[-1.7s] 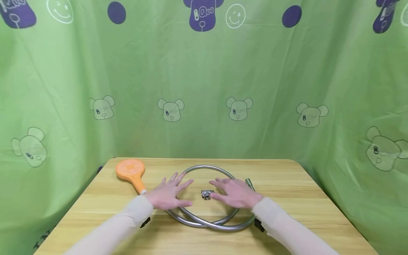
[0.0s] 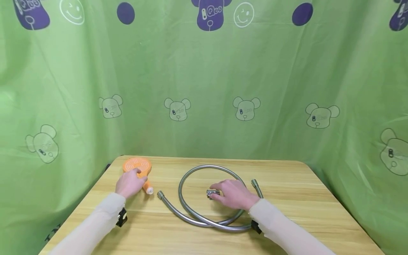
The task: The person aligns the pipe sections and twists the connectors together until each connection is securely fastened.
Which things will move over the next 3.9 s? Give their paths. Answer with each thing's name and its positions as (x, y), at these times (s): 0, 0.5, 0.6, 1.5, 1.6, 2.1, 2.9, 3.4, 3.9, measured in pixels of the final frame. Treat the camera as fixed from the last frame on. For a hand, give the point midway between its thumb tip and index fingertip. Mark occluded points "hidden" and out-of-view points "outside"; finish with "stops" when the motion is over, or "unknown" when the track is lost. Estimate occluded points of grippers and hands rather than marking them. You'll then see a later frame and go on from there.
right hand: (220, 191) (219, 190) (219, 190) (207, 193) (205, 193) (197, 194) (191, 194) (187, 195) (182, 197)

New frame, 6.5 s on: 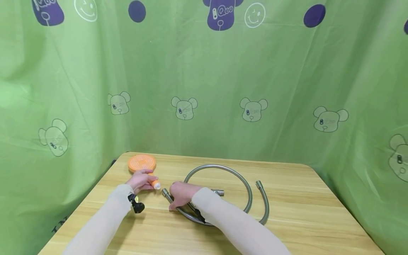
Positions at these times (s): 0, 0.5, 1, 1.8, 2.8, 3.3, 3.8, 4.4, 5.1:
orange shower head: (143, 166) (144, 163) (141, 162) (139, 161) (137, 160) (135, 158) (132, 158) stops
left hand: (166, 174) (167, 170) (165, 169) (164, 169) (162, 168) stops
right hand: (183, 204) (184, 204) (185, 201) (183, 198) (175, 190) (174, 186) (172, 186) stops

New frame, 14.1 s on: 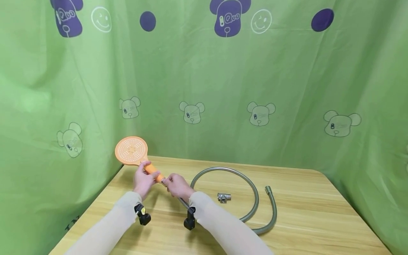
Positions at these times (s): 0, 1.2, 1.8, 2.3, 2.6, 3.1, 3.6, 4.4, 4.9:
orange shower head: (135, 155) (133, 155) (134, 155) (136, 155) (136, 157) (138, 159) (140, 161) (141, 165) (141, 166)
right hand: (175, 182) (175, 183) (175, 182) (174, 183) (175, 184) (177, 184) (184, 182) (197, 181) (210, 180)

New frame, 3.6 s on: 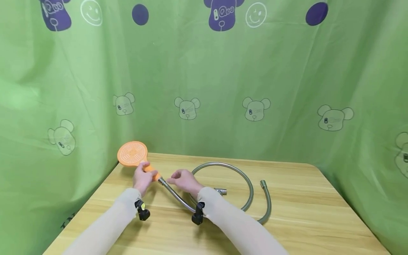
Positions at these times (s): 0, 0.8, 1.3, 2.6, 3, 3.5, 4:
orange shower head: (135, 158) (137, 162) (137, 163) (140, 168) stops
left hand: (164, 167) (164, 169) (164, 171) (166, 174) (167, 175) (166, 175) (166, 170)
right hand: (180, 179) (193, 177) (206, 176) (221, 177) (224, 176) (231, 176) (239, 176)

